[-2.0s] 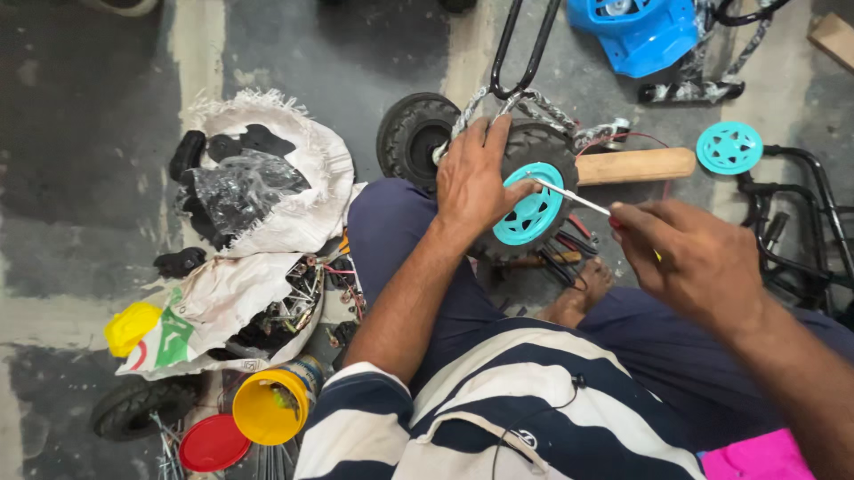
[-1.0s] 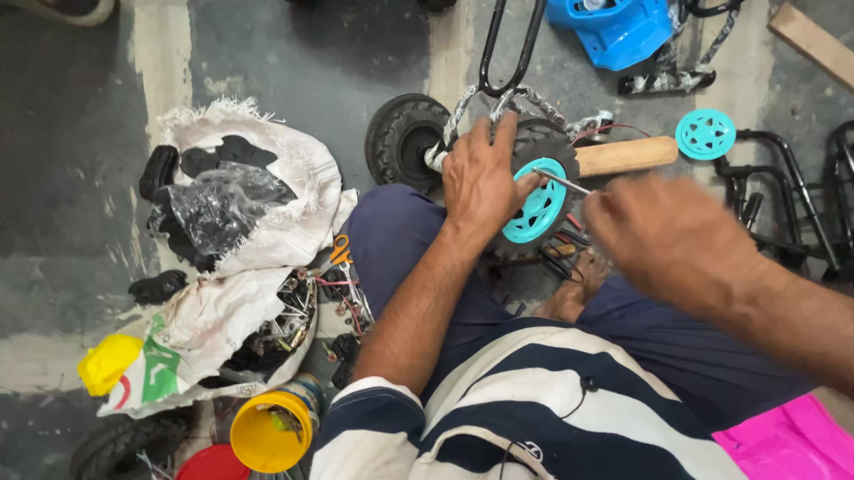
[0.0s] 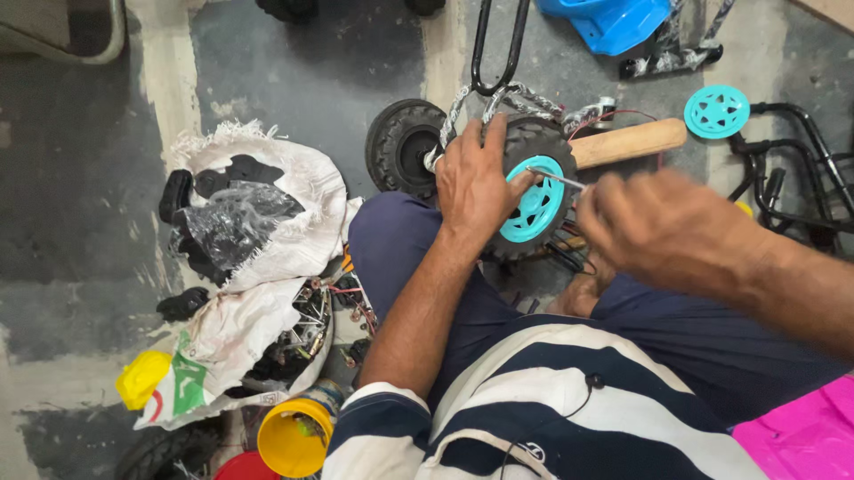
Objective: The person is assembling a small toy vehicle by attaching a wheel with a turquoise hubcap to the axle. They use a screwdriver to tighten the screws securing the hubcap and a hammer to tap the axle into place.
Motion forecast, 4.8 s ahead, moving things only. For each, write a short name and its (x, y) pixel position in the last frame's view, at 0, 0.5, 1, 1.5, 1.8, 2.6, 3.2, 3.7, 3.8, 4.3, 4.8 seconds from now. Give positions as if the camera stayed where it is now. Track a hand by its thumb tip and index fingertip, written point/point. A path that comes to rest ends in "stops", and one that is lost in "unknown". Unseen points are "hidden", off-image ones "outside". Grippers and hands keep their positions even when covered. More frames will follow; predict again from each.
red-handled screwdriver: (579, 187) (635, 197) (627, 167) (643, 159) (647, 123) (624, 85) (628, 116) (652, 186) (639, 183) (623, 184) (623, 184)
black wheel with turquoise hubcap: (527, 192) (525, 194) (522, 190) (506, 162) (496, 165) (512, 179) (515, 179) (521, 179) (517, 177) (519, 182) (523, 185)
toy vehicle metal frame with axle: (499, 93) (499, 93) (505, 96) (489, 71) (482, 75) (490, 86) (491, 83) (504, 82) (499, 77) (486, 86) (486, 86)
thin black pointed tool: hidden hidden hidden hidden hidden hidden hidden hidden hidden (559, 225) (678, 202)
left hand: (537, 178)/(500, 112) (534, 181)/(495, 117) (521, 180)/(493, 117) (504, 196)/(430, 158) (500, 235)/(432, 220) (506, 181)/(468, 109) (517, 164)/(488, 100) (518, 167)/(497, 98) (516, 166)/(496, 97) (522, 167)/(501, 101) (529, 169)/(508, 105)
right hand: (621, 216)/(596, 184) (607, 201)/(600, 177) (550, 201)/(579, 174) (545, 181)/(570, 177) (542, 155)/(558, 139) (520, 146)/(553, 122) (527, 155)/(535, 106) (611, 189)/(623, 197) (599, 197)/(625, 191) (559, 242)/(566, 238) (654, 238)/(648, 213)

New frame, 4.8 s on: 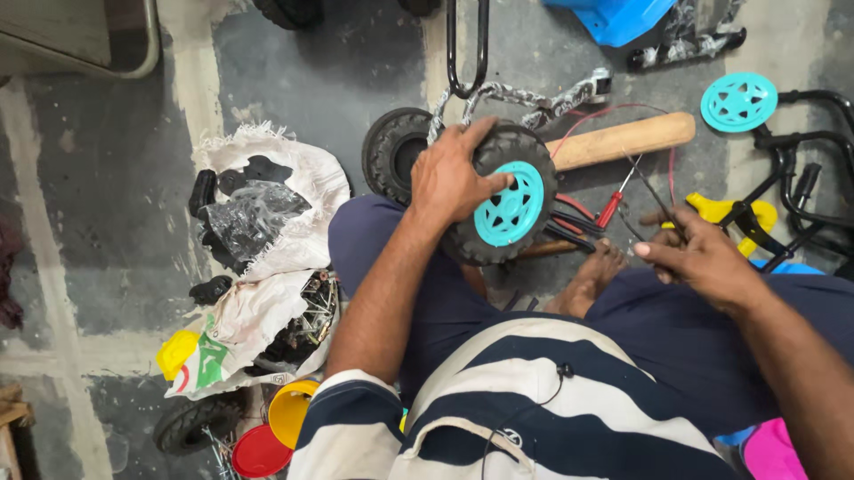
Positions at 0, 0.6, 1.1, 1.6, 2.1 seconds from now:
thin black pointed tool: (670, 217) (566, 205) (554, 196) (545, 197) (539, 198)
right hand: (642, 254)/(641, 227) (588, 260)/(574, 200) (583, 247)/(562, 191) (582, 273)/(551, 190) (592, 255)/(555, 199)

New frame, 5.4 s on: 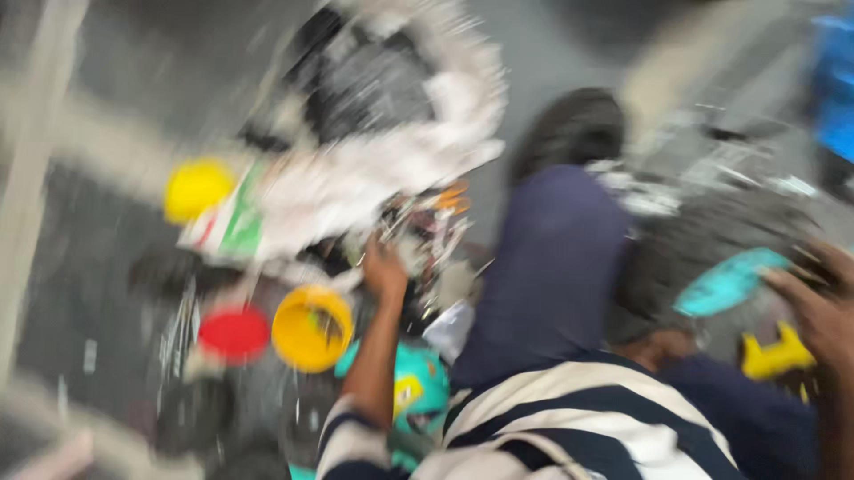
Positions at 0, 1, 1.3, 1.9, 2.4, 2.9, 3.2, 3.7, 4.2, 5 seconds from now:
black wheel with turquoise hubcap: (714, 267) (777, 269) (753, 269) (732, 265) (729, 266) (729, 269) (731, 272) (733, 265) (737, 265) (737, 274)
left hand: (390, 243)/(381, 233) (792, 319)/(777, 325) (780, 255)/(827, 182) (765, 258)/(801, 178) (759, 261)/(794, 185) (755, 262)/(794, 184) (757, 265)/(800, 187) (762, 254)/(806, 179) (764, 259)/(809, 184) (761, 269)/(798, 193)
right hand: (762, 277)/(800, 244) (814, 341)/(825, 327) (803, 270)/(807, 258) (793, 260)/(804, 253) (792, 263)/(799, 255) (795, 267)/(806, 258) (792, 265)/(802, 258) (785, 254)/(798, 268) (787, 252)/(793, 268) (720, 280)/(729, 273)

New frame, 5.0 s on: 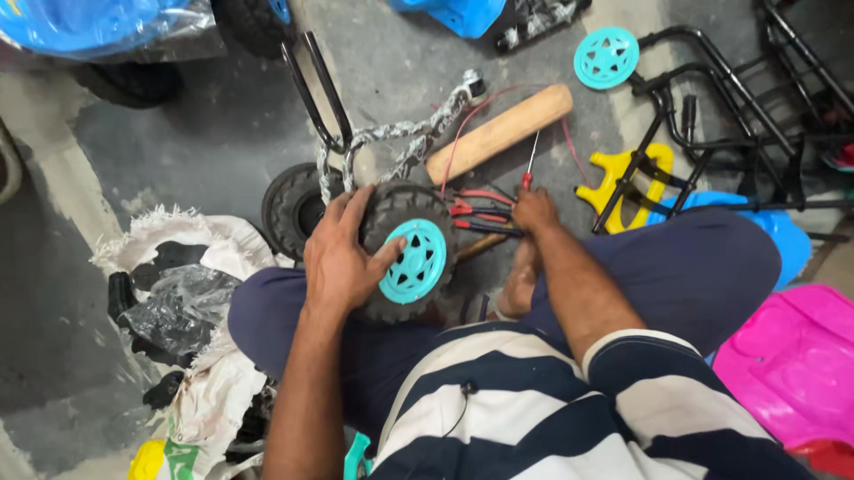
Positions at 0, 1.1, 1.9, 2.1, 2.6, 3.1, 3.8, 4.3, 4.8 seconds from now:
red-handled screwdriver: (528, 173) (500, 245) (509, 243) (506, 247) (508, 244) (499, 243) (511, 237) stops
left hand: (402, 243)/(368, 185) (414, 239)/(380, 179) (422, 240)/(387, 177) (421, 240)/(385, 178) (421, 245)/(386, 184) (416, 243)/(380, 181) (425, 239)/(389, 179) (424, 238)/(385, 175) (424, 243)/(388, 183)
right hand: (517, 198)/(520, 187) (504, 269)/(493, 244) (507, 267)/(504, 243) (512, 288)/(500, 252) (510, 266)/(505, 246) (510, 280)/(500, 251) (523, 267)/(516, 245) (517, 262)/(512, 232) (508, 260)/(513, 243)

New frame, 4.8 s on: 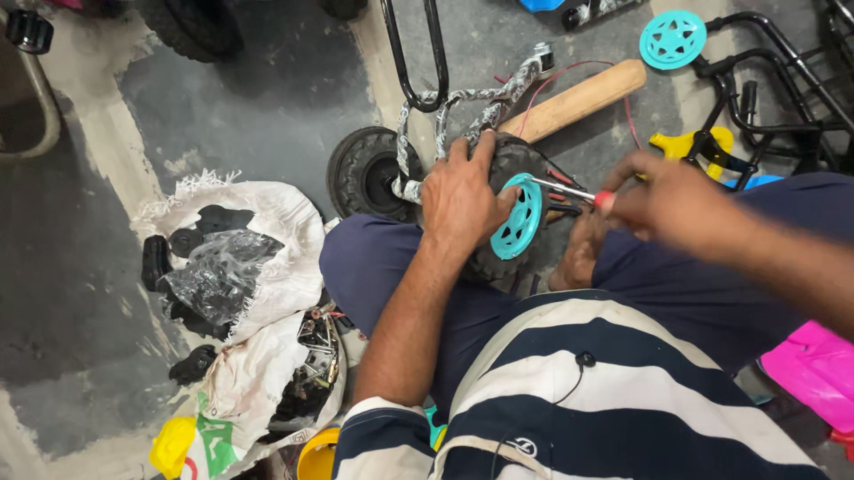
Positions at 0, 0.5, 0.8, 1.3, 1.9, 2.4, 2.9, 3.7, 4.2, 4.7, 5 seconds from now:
red-handled screwdriver: (595, 199) (594, 194) (594, 195) (594, 187) (577, 182) (572, 258) (568, 256) (581, 273) (580, 270) (576, 266) (572, 266)
right hand: (605, 211)/(608, 196) (613, 216)/(609, 196) (609, 210)/(602, 183) (604, 203)/(603, 178) (602, 204)/(585, 180) (607, 275)/(584, 255) (603, 279)/(576, 256) (587, 285)/(585, 263) (603, 291)/(590, 268) (583, 285)/(584, 257) (574, 285)/(582, 263)

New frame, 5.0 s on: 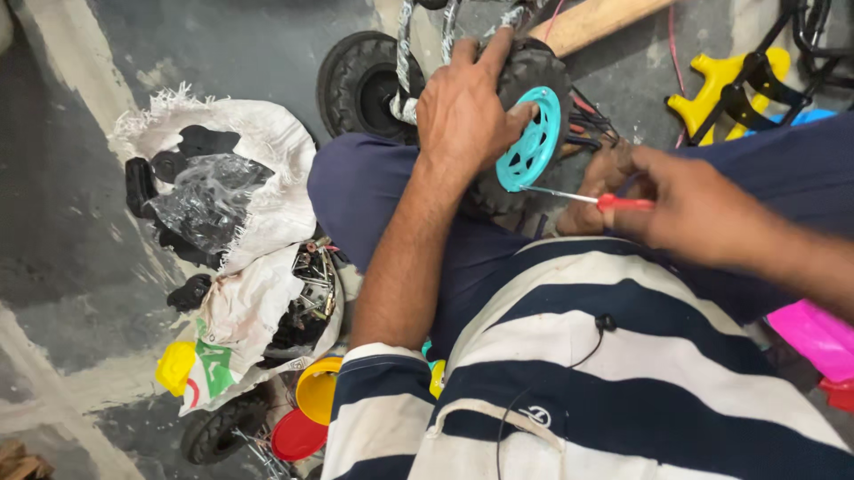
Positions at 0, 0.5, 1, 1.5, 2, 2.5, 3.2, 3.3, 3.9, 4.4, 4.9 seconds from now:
red-handled screwdriver: (598, 201) (599, 202) (600, 202) (598, 200) (597, 200) (596, 201) (599, 141) (599, 134) (553, 163) (553, 163) hidden
black wheel with turquoise hubcap: (519, 131) (522, 130) (525, 128) (522, 131) (521, 130) (523, 130) (492, 109) (483, 99) (477, 141) (483, 152) (487, 149)
toy vehicle metal frame with axle: (448, 9) (448, 9) (448, 9) (448, 9) (448, 9) (448, 9) (448, 9) (448, 9) (427, 12) outside outside
left hand: (534, 111)/(507, 25) (534, 111)/(508, 25) (535, 107)/(509, 19) (534, 110)/(509, 22) (534, 110)/(508, 20) (536, 110)/(513, 26) (502, 63)/(466, 3) (484, 46)/outside (426, 30)/outside (447, 9)/outside (453, 15)/outside
right hand: (601, 223)/(612, 198) (612, 217)/(615, 194) (622, 222)/(608, 191) (606, 212)/(610, 194) (618, 231)/(602, 192) (605, 219)/(607, 194) (635, 170)/(609, 145) (611, 173)/(610, 147) (505, 120)/(503, 49) (544, 186)/(558, 203) (514, 173)/(458, 144)

